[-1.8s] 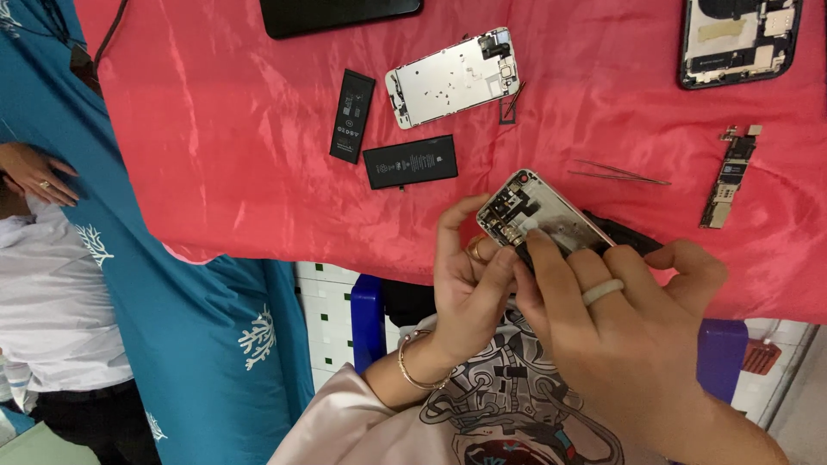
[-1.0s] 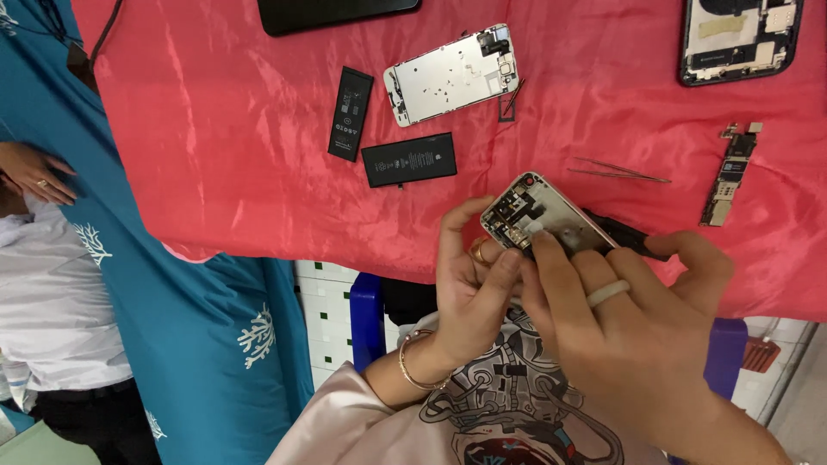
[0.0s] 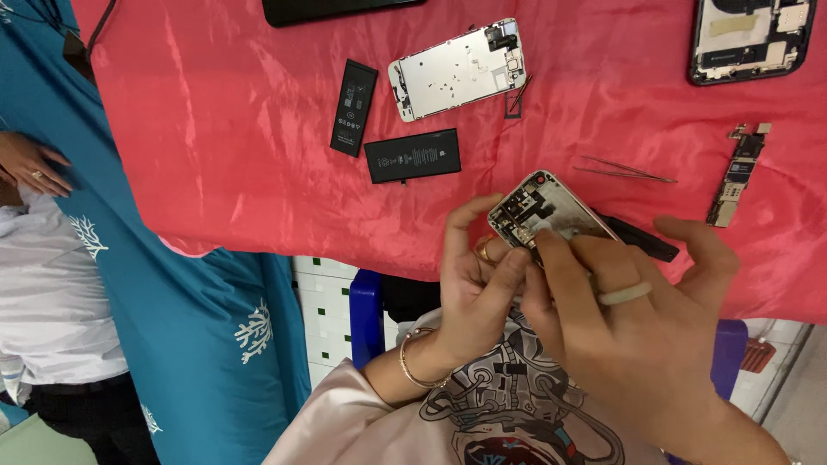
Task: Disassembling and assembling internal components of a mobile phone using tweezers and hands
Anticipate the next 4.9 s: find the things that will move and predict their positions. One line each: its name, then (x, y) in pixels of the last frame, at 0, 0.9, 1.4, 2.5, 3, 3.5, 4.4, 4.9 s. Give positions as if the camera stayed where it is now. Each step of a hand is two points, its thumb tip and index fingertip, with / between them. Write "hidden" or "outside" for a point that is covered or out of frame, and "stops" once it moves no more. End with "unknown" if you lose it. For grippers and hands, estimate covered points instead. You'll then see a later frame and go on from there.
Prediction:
silver phone rear housing: (557, 229) (561, 229) (563, 228) (555, 220) (533, 209) (520, 192) stops
black precision screwdriver: (536, 254) (540, 254) (542, 251) (533, 243) (550, 238) (571, 216) outside outside
left hand: (524, 255)/(500, 207) (525, 254)/(504, 205) (528, 256)/(505, 205) (513, 245)/(491, 196) (491, 220)/(471, 173) (481, 179)/(467, 133) (437, 84)/(435, 79) (439, 80)/(440, 66)
right hand: (528, 258)/(546, 242) (534, 258)/(549, 236) (541, 256)/(550, 232) (535, 249)/(543, 245) (543, 241)/(550, 226) (560, 211)/(563, 197) outside outside

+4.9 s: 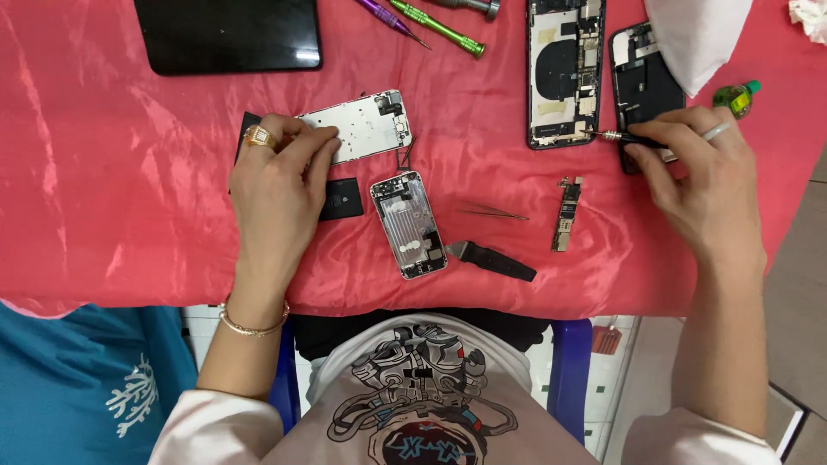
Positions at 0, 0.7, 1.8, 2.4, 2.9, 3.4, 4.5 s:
black precision screwdriver: (633, 138) (632, 62) (559, 35) (561, 78) stops
metal tweezers: (494, 212) (494, 212) (494, 212) (496, 203) (498, 196) (435, 196) (425, 188)
left hand: (329, 137)/(330, 126) (331, 145)/(330, 138) (325, 154)/(319, 147) (340, 195)/(333, 185) (366, 205)/(355, 196) (365, 199)/(354, 188) (359, 198)/(350, 191)
right hand: (636, 142)/(637, 126) (627, 72)/(623, 32) (545, 53)/(553, 6) (500, 203)/(502, 174) (495, 199)/(496, 191) (432, 190)/(429, 178) (415, 171)/(414, 168)

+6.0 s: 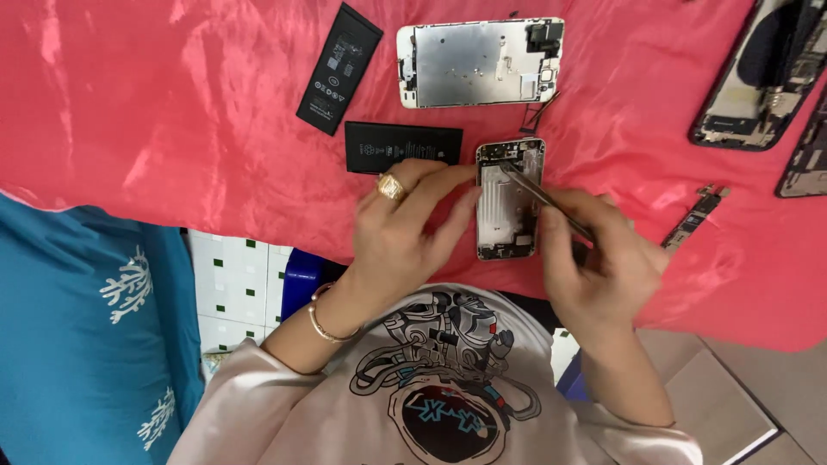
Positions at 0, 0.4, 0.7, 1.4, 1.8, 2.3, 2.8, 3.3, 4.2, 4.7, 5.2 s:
metal tweezers: (549, 201) (595, 206) (632, 185) (621, 203) stops
left hand: (474, 189)/(470, 170) (469, 200)/(474, 180) (502, 233)/(489, 220) (576, 388)/(583, 386) outside outside outside outside outside outside outside
right hand: (553, 205)/(560, 199) (617, 224)/(616, 217) (649, 207)/(653, 198) (583, 370)/(579, 345) outside outside outside outside outside outside outside

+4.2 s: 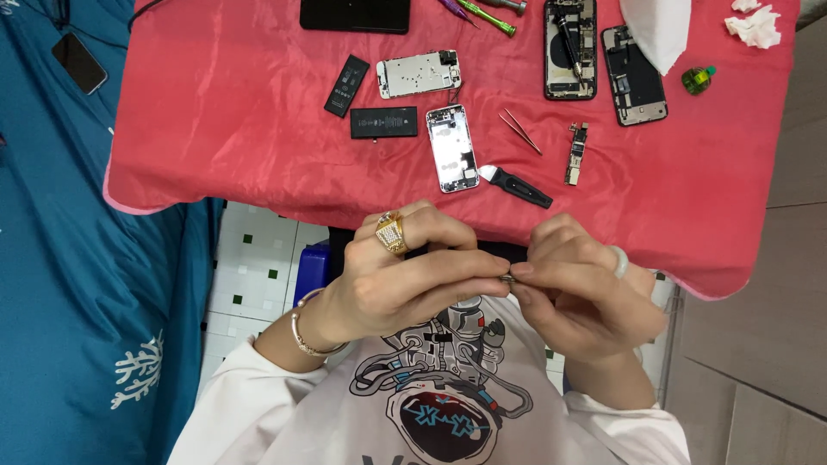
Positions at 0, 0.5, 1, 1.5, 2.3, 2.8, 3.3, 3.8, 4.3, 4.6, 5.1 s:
right hand: (513, 280)/(525, 271) (522, 280)/(531, 258) (532, 307)/(524, 274) (527, 309)/(527, 261) (536, 312)/(526, 280) (510, 277)/(525, 259) (511, 279)/(514, 262) (518, 274)/(513, 264) (520, 272)/(511, 261) (517, 274)/(512, 265) (504, 293)/(529, 273)

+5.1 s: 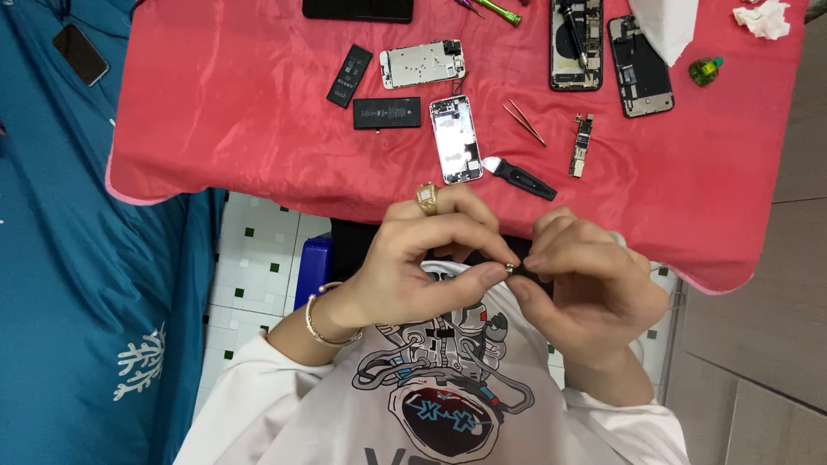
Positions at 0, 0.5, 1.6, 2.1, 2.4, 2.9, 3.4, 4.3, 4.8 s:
tiny metal phone component: (510, 267) (506, 277) hidden (514, 182) hidden hidden hidden hidden hidden
left hand: (504, 270)/(511, 258) (504, 276)/(508, 268) (502, 254)/(501, 249) (485, 225)/(487, 226) (415, 263)/(408, 271) (433, 229)/(424, 230) (446, 199)/(449, 209) (423, 112)/(431, 106) (423, 108)/(431, 103)
right hand: (511, 279)/(536, 259) (506, 269)/(519, 266) (494, 263)/(509, 233) (511, 192)/(513, 175) (515, 148)/(512, 135) (514, 125)/(508, 115) (520, 105)/(522, 98) (512, 111)/(514, 104) (508, 111)/(511, 107)

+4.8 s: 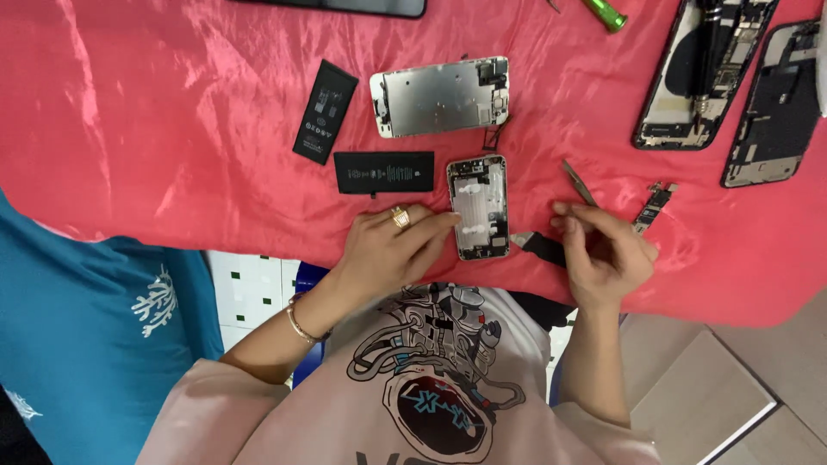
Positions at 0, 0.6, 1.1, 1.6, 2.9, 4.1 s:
silver phone rear housing: (479, 207) (479, 207) (479, 207) (479, 207) (479, 207) (645, 267)
tiny metal phone component: hidden hidden (583, 285) (561, 300) (471, 121) hidden
left hand: (442, 228)/(454, 222) (440, 248)/(456, 241) (445, 253)/(459, 249) (446, 250)/(459, 248) (440, 225)/(449, 215) (589, 411)/(620, 386)
right hand: (562, 212)/(566, 208) (566, 231)/(568, 231) (574, 280)/(606, 280) (559, 294)/(571, 301) (475, 126)/(477, 121) (749, 383)/(749, 387)

